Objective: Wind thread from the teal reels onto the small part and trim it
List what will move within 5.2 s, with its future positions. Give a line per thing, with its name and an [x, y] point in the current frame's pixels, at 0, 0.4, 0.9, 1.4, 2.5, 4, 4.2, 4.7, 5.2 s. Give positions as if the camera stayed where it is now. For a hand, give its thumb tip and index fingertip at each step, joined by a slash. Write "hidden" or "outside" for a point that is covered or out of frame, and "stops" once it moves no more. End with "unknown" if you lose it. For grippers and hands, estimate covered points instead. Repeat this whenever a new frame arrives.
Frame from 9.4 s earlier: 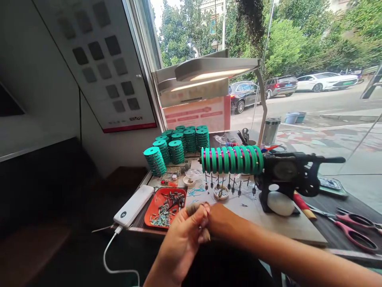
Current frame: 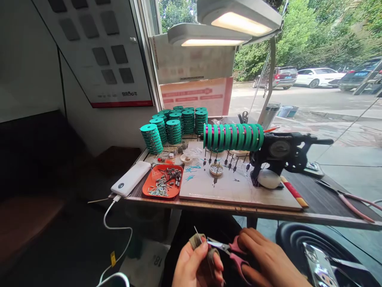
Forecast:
pink-handled scissors: [230, 250] [233, 255] [232, 253] [322, 197] stops
thin metal needle with small part: [199, 236] [201, 239] [200, 240] [204, 231] [206, 226] [203, 226] [203, 226] [201, 220] hidden
left hand: [209, 239]/[207, 246] [209, 243]/[209, 249] [209, 243]/[208, 249] [213, 238]/[206, 245] [213, 231]/[215, 237] [213, 233]/[211, 236] [212, 233]/[210, 237] [207, 230]/[209, 234] unknown
right hand: [240, 262]/[240, 258] [240, 266]/[248, 266] [242, 261]/[248, 264] [330, 201]/[336, 203] [211, 223]/[217, 232] [210, 227]/[209, 233] [211, 225]/[208, 231] [208, 219]/[209, 228] [220, 205]/[222, 213]

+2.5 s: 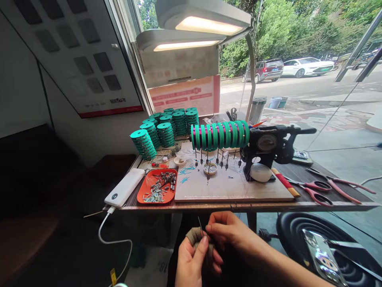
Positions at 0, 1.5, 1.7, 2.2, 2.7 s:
thin metal needle with small part: [202, 230] [198, 231] [198, 231] [196, 224] hidden
right hand: [206, 226]/[213, 235] [205, 231]/[205, 237] [205, 229]/[204, 235] [202, 223]/[204, 231] [215, 207]/[217, 215]

